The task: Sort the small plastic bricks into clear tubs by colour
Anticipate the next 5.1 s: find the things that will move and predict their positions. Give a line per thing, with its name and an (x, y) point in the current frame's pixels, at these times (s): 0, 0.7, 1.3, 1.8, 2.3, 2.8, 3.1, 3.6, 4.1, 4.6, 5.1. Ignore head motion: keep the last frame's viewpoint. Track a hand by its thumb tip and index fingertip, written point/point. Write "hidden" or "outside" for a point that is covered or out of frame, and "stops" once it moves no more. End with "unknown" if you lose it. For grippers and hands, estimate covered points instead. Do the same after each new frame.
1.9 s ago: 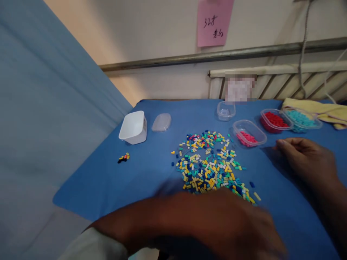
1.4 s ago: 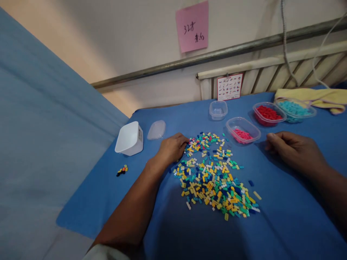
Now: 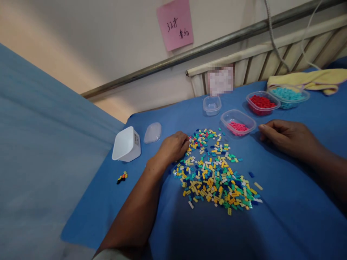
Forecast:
small pink brick: (189, 138) (225, 120) hidden hidden hidden hidden hidden hidden hidden hidden hidden
small pink brick: hidden hidden (191, 137) (191, 137) (191, 137) (192, 137) (191, 134) (223, 124) hidden hidden hidden
left hand: (189, 141)/(188, 142) (226, 123)/(229, 124) (187, 129)/(188, 129) (184, 140)/(186, 141) (189, 138)/(193, 136) (188, 140)/(191, 140) (189, 137)/(191, 137) (220, 127)/(220, 126) (207, 124)/(209, 124) (193, 139)/(195, 140) (193, 147)/(195, 146)

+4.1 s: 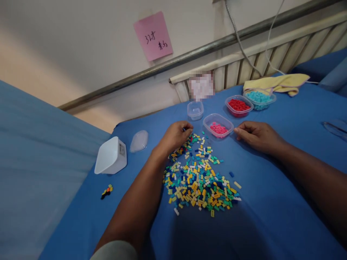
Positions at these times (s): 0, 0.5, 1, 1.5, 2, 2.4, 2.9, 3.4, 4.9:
small pink brick: hidden (183, 151) (183, 151) (183, 151) (184, 153) (183, 149) (196, 136) (210, 125) hidden
left hand: (191, 131)/(193, 131) (179, 147)/(182, 147) (180, 155)/(182, 153) (179, 153)/(185, 153) (181, 155)/(185, 156) (181, 151)/(182, 150) (197, 141)/(194, 139) (209, 128)/(211, 128) (181, 138)/(183, 139)

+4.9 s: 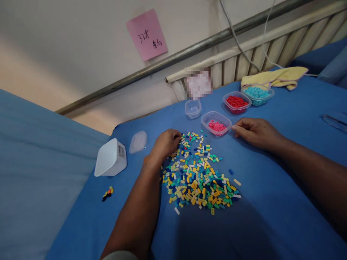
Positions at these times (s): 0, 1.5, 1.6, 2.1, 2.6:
left hand: (180, 137)/(182, 138) (183, 140)/(186, 140) (183, 141)/(187, 139) (181, 142)/(184, 141) (186, 145)/(190, 145)

